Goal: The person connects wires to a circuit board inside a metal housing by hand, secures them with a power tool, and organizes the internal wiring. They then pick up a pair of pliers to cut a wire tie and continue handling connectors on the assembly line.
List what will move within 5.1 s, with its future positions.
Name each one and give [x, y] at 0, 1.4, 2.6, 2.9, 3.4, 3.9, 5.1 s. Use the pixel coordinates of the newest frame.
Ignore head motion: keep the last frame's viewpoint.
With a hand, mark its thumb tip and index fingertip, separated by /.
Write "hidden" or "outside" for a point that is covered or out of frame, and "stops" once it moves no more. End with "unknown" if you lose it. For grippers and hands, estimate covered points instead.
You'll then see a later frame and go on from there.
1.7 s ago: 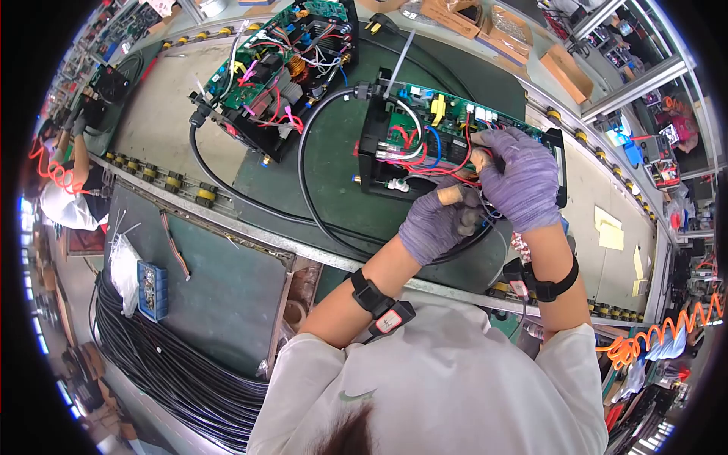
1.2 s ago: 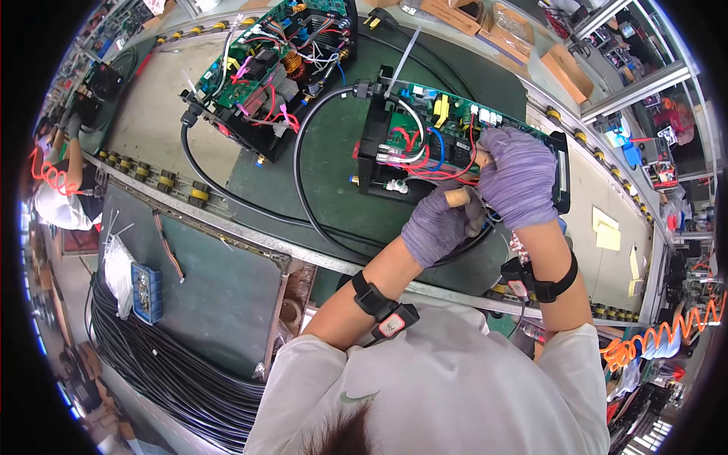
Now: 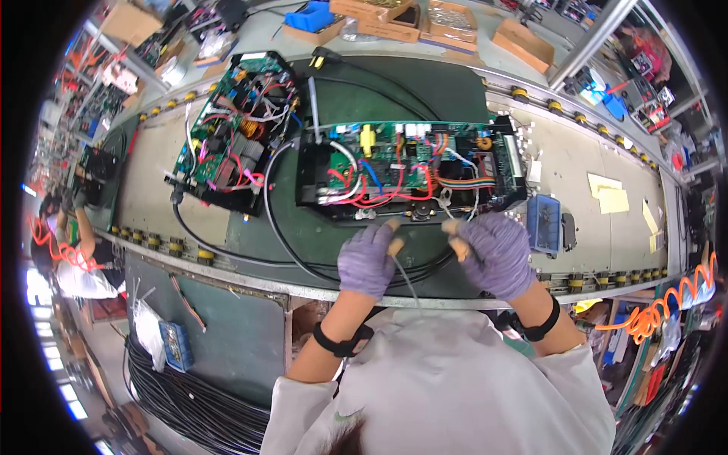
black metal housing with circuit board and wiring: [409, 168] [409, 168] [406, 217] [404, 206] stops
left hand: [396, 241]/[393, 218] [415, 247]/[415, 226] [327, 242]/[316, 241] [323, 223]/[300, 184] [435, 227]/[435, 202] [427, 220]/[420, 178] [420, 189]/[413, 187]
right hand: [460, 240]/[450, 221] [447, 225]/[440, 229] [485, 191]/[485, 167] [476, 179]/[481, 154] [467, 221]/[451, 209] [462, 226]/[446, 216] [481, 201]/[470, 191]

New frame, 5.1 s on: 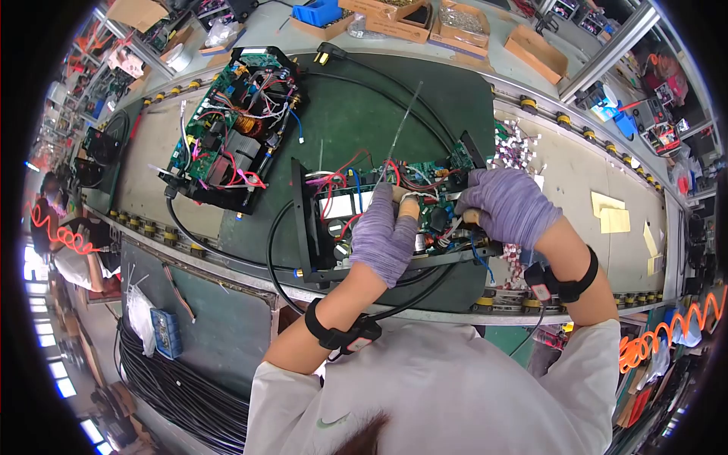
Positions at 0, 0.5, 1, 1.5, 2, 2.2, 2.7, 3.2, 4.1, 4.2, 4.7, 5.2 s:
left hand: [411, 202]/[406, 199] [417, 207]/[430, 188] [430, 222]/[428, 202] [432, 222]/[431, 202] [401, 230]/[410, 194] [365, 237]/[359, 207] [363, 242]/[356, 216] stops
right hand: [475, 219]/[464, 208] [449, 234]/[443, 205] [444, 223]/[442, 196] [442, 222]/[441, 204] [459, 216]/[456, 209] [472, 221]/[468, 209] [462, 216]/[465, 206] [465, 215]/[468, 204] [467, 219]/[457, 201] stops

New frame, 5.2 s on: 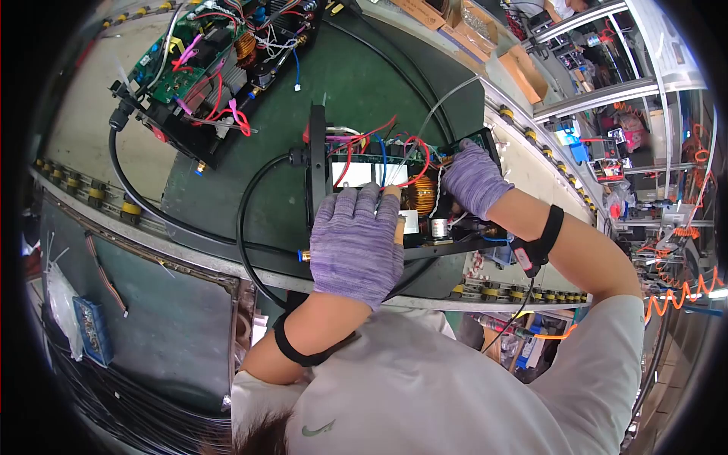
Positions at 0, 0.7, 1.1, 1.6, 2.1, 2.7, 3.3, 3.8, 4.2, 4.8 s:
black metal housing with circuit board and wiring: [404, 193] [411, 193] [405, 195] [402, 197] [409, 203] [409, 214] [419, 205] stops
left hand: [392, 224]/[391, 189] [399, 222]/[399, 190] [420, 266]/[409, 242] [416, 268]/[412, 255] [419, 276]/[424, 260] [417, 287]/[421, 272] [456, 267]/[451, 231] [474, 219]/[455, 204] [490, 197]/[467, 189] [403, 250]/[420, 228]
right hand: [465, 208]/[458, 188] [501, 249]/[487, 227] [490, 209]/[483, 203] [480, 207]/[473, 186] [482, 226]/[483, 188] [487, 228]/[493, 212] [499, 207]/[490, 198] [498, 223]/[497, 210] [514, 210]/[516, 201] [474, 208]/[472, 192]

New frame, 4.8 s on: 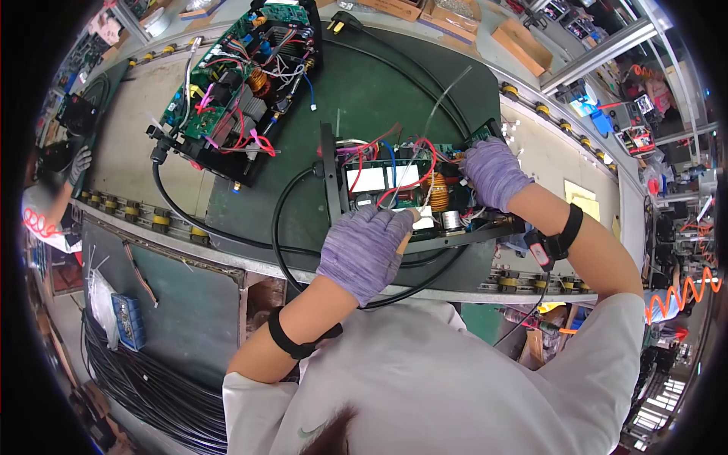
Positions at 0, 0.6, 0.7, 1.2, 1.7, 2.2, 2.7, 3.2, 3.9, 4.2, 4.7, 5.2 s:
right hand: [479, 191]/[475, 177] [477, 182]/[473, 174] [475, 178]/[471, 172] [474, 177]/[472, 169] [469, 176]/[470, 169] [473, 187]/[472, 178] [488, 183]/[486, 173] [482, 183]/[477, 176] [481, 190]/[478, 176] [478, 190]/[475, 177] [471, 185]/[468, 176] [480, 177]/[478, 170]

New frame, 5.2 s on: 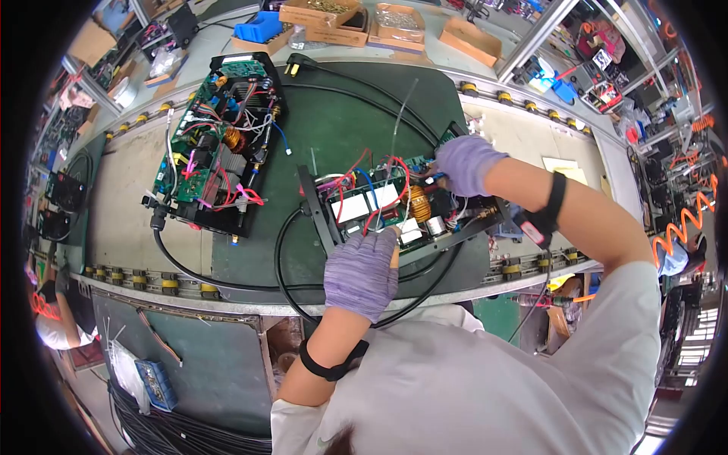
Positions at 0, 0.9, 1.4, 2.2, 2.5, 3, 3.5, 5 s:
left hand: [390, 249]/[393, 235] [403, 250]/[403, 231] [402, 251]/[403, 233] [414, 237]/[415, 208] [438, 210]/[431, 194] [444, 213]/[434, 202] [352, 244]/[340, 214] [346, 250]/[342, 219]
right hand: [453, 179]/[451, 173] [477, 185]/[472, 178] [438, 165]/[434, 153] [459, 197]/[449, 189] [459, 200]/[451, 189] [465, 207]/[456, 194] [446, 177]/[448, 169] [448, 167]/[448, 164]

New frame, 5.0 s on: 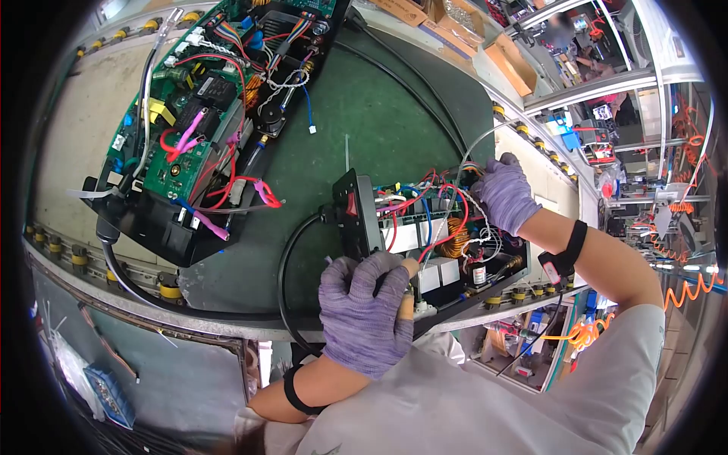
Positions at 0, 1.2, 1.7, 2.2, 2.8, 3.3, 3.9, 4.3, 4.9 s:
left hand: [401, 299]/[410, 266] [402, 299]/[409, 268] [403, 299]/[412, 268] [483, 248]/[475, 229] [498, 253]/[490, 236] [432, 270]/[442, 219] [401, 293]/[399, 240] stops
right hand: [487, 204]/[485, 199] [484, 201]/[481, 197] [490, 213]/[487, 202] [499, 236]/[497, 230] [517, 247]/[512, 231] [497, 209]/[491, 202] [482, 201]/[481, 197] [480, 201]/[480, 195] [480, 207]/[477, 197]

